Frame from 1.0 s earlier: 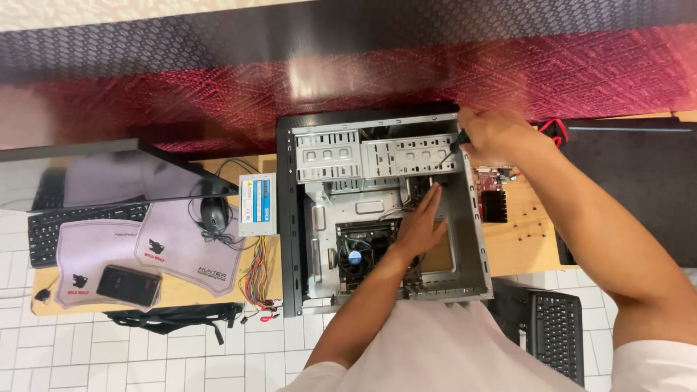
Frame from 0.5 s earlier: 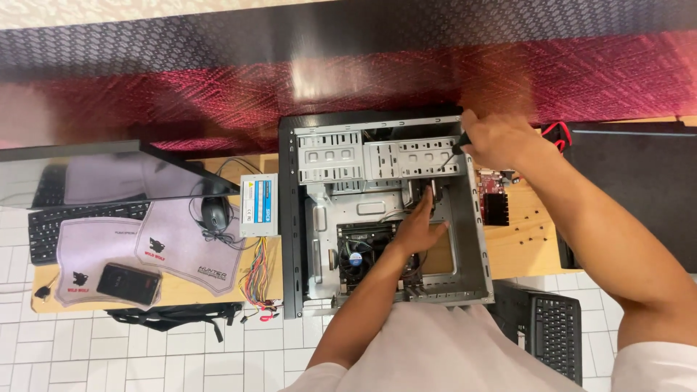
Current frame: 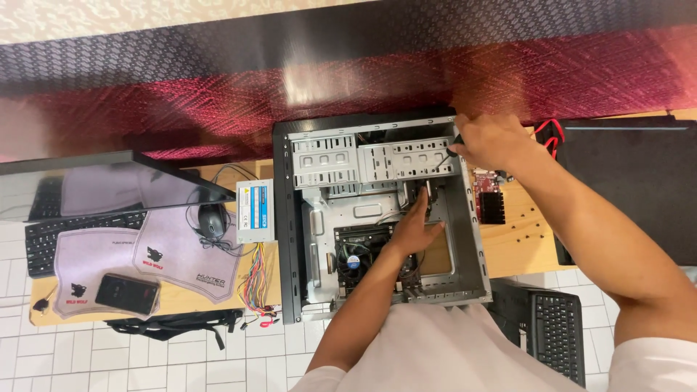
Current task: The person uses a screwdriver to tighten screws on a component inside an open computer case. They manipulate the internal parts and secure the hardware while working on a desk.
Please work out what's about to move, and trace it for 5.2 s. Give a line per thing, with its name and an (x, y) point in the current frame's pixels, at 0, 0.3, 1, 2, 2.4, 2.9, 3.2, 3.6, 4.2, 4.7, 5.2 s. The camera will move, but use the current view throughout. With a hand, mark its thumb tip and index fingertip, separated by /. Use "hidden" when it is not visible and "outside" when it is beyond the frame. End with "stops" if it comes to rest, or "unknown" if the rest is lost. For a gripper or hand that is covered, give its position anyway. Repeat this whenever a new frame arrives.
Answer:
left hand: (443, 223)/(425, 188) (443, 220)/(423, 188) (442, 224)/(440, 193) (444, 228)/(440, 190) (440, 226)/(436, 192) (442, 225)/(436, 192) (444, 226)/(438, 191) (443, 225)/(437, 191) (439, 224)/(425, 188) stops
right hand: (457, 150)/(468, 129) (460, 151)/(466, 131) (454, 151)/(463, 133) (450, 157)/(456, 131) (453, 151)/(459, 129) (452, 153)/(455, 131) (454, 160)/(458, 140) (454, 147)/(460, 125) (451, 155)/(457, 129) (452, 154)/(458, 129) (451, 156)/(461, 140)

